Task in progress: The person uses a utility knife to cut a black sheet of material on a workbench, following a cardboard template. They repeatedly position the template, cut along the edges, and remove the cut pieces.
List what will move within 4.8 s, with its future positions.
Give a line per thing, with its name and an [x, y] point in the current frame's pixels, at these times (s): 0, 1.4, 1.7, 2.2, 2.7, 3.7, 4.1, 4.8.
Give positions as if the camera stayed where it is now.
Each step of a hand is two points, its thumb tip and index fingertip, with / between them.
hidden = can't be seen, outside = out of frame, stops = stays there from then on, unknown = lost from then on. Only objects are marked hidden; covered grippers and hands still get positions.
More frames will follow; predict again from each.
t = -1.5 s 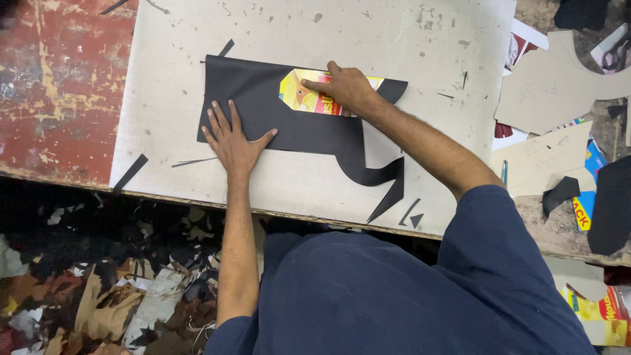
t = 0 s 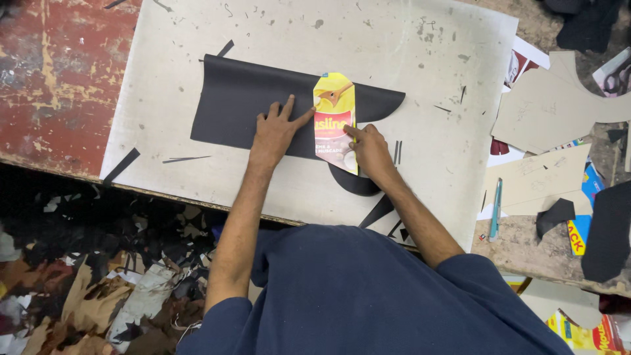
long cardboard template with yellow printed side: [335, 120] [336, 122] [335, 122] [334, 123] [339, 123] [321, 98] [329, 104] [332, 104]
left hand: [288, 125]/[312, 108] [311, 147]/[315, 113] [310, 147]/[316, 113] [310, 149]/[313, 109] [313, 137]/[328, 117] [350, 123]/[360, 101] [320, 129]/[327, 100] [311, 123]/[314, 95]
right hand: [351, 146]/[347, 127] [349, 144]/[345, 127] [350, 145]/[346, 128] [349, 149]/[353, 124] [352, 138]/[364, 112] [368, 106]/[368, 96] [368, 111]/[367, 101] [376, 106]/[374, 96]

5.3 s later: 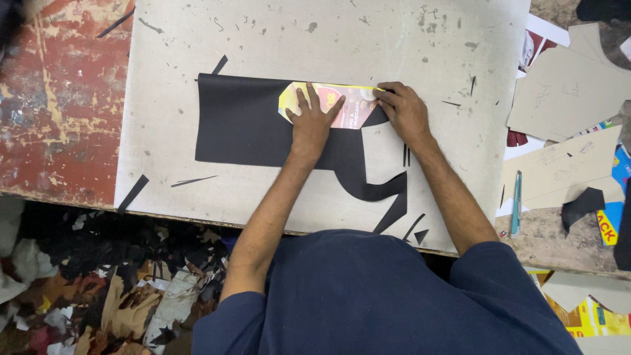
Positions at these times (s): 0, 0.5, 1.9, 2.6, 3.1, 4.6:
long cardboard template with yellow printed side: [330, 106] [330, 104] [327, 104] [310, 140] stops
left hand: [321, 116]/[340, 94] [324, 121]/[349, 95] [302, 119]/[291, 77] [267, 152]/[270, 146] [278, 168]/[276, 143] [273, 152]/[283, 135]
right hand: [380, 103]/[377, 93] [380, 103]/[377, 93] [366, 113]/[371, 81] [357, 169]/[349, 158] [355, 168]/[350, 151] [363, 164]/[356, 150]

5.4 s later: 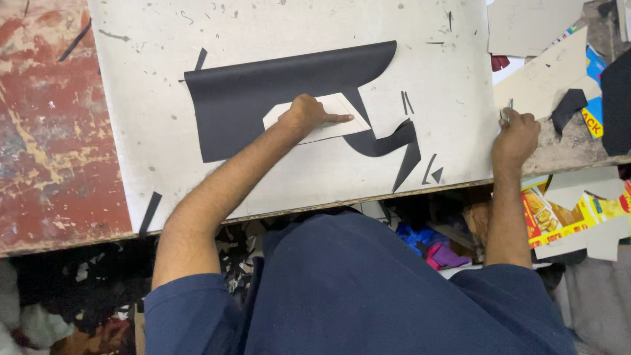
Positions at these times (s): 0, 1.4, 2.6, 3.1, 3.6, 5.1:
long cardboard template with yellow printed side: [320, 117] [322, 125] [294, 123] [321, 122] [320, 120] [305, 121]
teal utility knife: [507, 116] [445, 116] [319, 91] [377, 91] [383, 138] [313, 91]
curved black offcut: [380, 145] [392, 144] hidden hidden hidden hidden
left hand: [298, 118]/[349, 118] [305, 115]/[349, 121] [317, 143]/[311, 123] [312, 150]/[337, 117] [307, 145]/[340, 113] [313, 130]/[314, 115]
right hand: [502, 116]/[506, 105] [414, 124]/[405, 123] [299, 103]/[293, 98] [352, 101]/[341, 94] [378, 134]/[370, 116] [316, 94]/[307, 87]

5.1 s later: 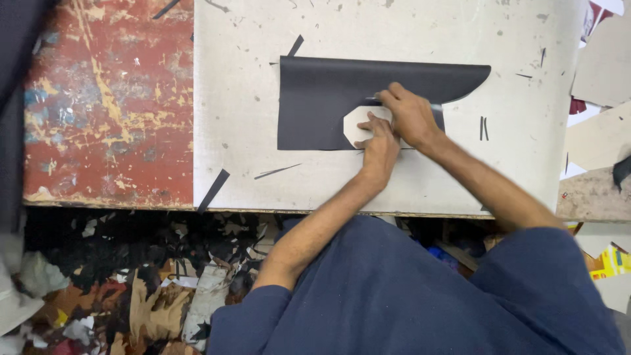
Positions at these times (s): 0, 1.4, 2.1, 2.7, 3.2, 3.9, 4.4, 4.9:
long cardboard template with yellow printed side: [370, 126] [396, 129] [383, 123] [333, 55] [334, 56] [331, 58] [316, 61] [313, 62]
teal utility knife: [402, 102] [400, 164] [422, 140] [412, 133] [494, 137] [560, 78] outside outside
black cut piece with angled end: hidden hidden hidden [360, 121] [451, 150] [589, 152] outside outside
left hand: [376, 137]/[381, 122] [397, 118]/[383, 113] [367, 137]/[380, 98] [327, 71]/[319, 57] [328, 75]/[317, 59] [328, 73]/[315, 56] [311, 67]/[299, 49] [306, 78]/[293, 62]
right hand: [394, 103]/[388, 95] [393, 169]/[380, 160] [413, 146]/[427, 129] [407, 139]/[417, 131] [497, 131]/[490, 123] [561, 71]/[567, 62] outside outside

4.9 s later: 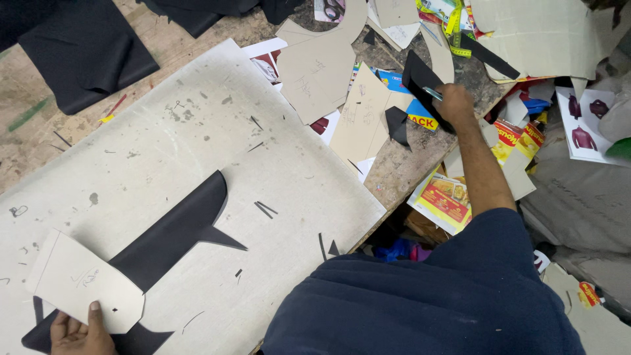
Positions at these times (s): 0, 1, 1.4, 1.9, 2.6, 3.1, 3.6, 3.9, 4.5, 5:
long cardboard template with yellow printed side: [86, 282] [86, 292] [86, 292] [86, 292] [86, 292] [86, 292] [100, 261] [196, 275] [465, 167] [464, 164]
teal utility knife: [433, 94] [316, 146] [260, 224] [184, 202] [158, 191] [246, 272] [156, 274] [256, 272] [460, 208] [387, 102]
black cut piece with angled end: [422, 81] [288, 123] [234, 211] [203, 208] [69, 261] outside stops
black cut piece with angled end: [425, 91] [297, 125] [223, 227] [191, 303] [64, 272] outside stops
left hand: [91, 300]/[67, 300] [207, 235]/[184, 212] [233, 237]/[244, 238] [183, 342]/[201, 350] outside outside [135, 314]/[114, 303] [133, 314]/[115, 302] [114, 332]/[101, 316] [113, 334]/[100, 316]
right hand: [430, 97]/[432, 87] [319, 143]/[312, 126] [246, 234]/[245, 217] [171, 212]/[180, 208] [143, 204]/[143, 195] [235, 282]/[234, 274] [142, 289]/[151, 258] [253, 274]/[253, 258] [452, 191]/[455, 189] [392, 105]/[386, 81]

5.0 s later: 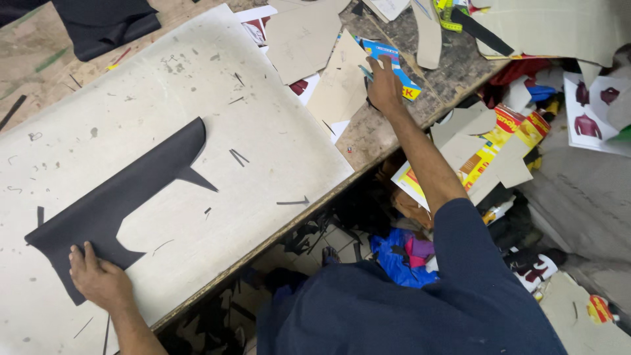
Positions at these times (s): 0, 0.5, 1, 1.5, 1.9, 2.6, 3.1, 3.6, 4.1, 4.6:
teal utility knife: [367, 74] [302, 59] [319, 36] [269, 44] [226, 47] [136, 234] [138, 244] [147, 257] [121, 275] [150, 270]
short angular cardboard template with yellow printed side: hidden hidden hidden hidden [173, 52] [99, 237] [100, 241] [98, 239] [104, 241] [113, 241]
large cardboard pattern with curved cutout: [304, 37] [304, 30] [337, 16] [344, 11] hidden hidden hidden hidden hidden hidden
left hand: [93, 256]/[85, 240] [96, 260]/[87, 246] [98, 263]/[87, 250] [96, 258]/[85, 241] [102, 253]/[83, 236] [77, 259]/[65, 249] [85, 265]/[77, 255] [90, 262]/[67, 246] [90, 264]/[67, 246] [111, 263]/[90, 244]
right hand: [372, 77]/[367, 52] [296, 51]/[290, 33] [323, 34]/[316, 20] [265, 42]/[265, 25] [197, 46]/[199, 21] [129, 244]/[128, 229] [134, 249]/[129, 235] [132, 252]/[120, 245] [119, 282]/[105, 271] [153, 272]/[135, 259]

